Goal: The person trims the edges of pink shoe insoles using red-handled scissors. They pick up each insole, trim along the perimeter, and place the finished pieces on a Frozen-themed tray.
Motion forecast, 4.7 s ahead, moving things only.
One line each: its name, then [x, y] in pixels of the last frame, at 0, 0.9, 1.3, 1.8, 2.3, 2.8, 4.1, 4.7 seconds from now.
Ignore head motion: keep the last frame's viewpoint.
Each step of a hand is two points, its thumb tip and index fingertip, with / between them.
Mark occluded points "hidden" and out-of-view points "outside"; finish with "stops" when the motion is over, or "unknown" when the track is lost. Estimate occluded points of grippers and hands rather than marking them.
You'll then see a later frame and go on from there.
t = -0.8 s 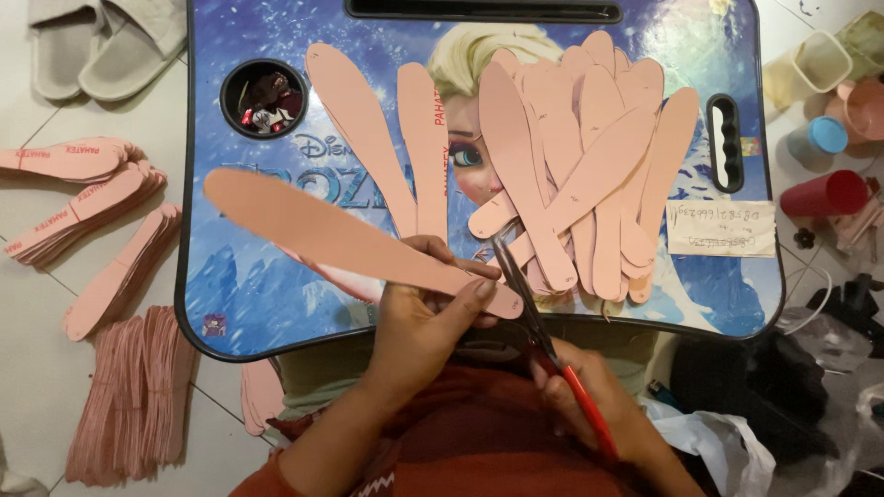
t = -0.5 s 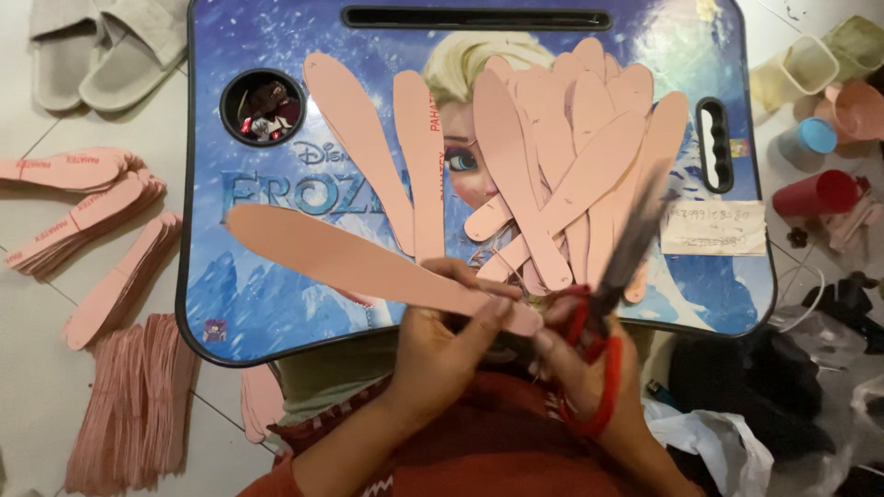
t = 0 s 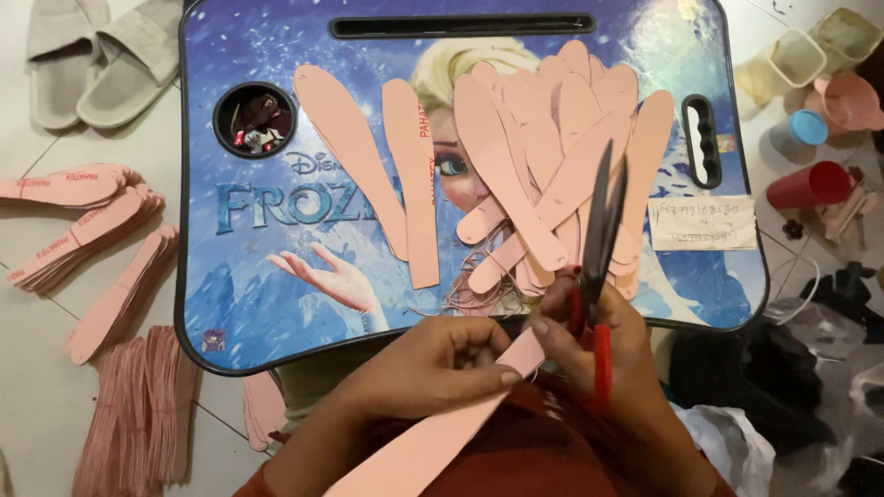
red-handled scissors: [591, 293] [526, 326] [523, 328] [518, 319] [516, 313] [525, 319] [564, 315] [581, 305]
pink shoe insole: [439, 432] [511, 364] [513, 365] [513, 363] [513, 362] [524, 382] [456, 300] [387, 291]
left hand: [515, 380]/[516, 375] [484, 292]/[468, 250] [486, 295]/[469, 253] [482, 293]/[464, 252] [465, 275]/[455, 252] [490, 298]/[479, 270] [384, 227]/[363, 209] [483, 298]/[471, 284]
right hand: [540, 323]/[552, 309] [518, 377]/[495, 331] [509, 383]/[488, 340] [508, 374]/[488, 331] [508, 380]/[492, 345] [505, 383]/[489, 329] [551, 368]/[529, 369] [565, 347]/[535, 321]

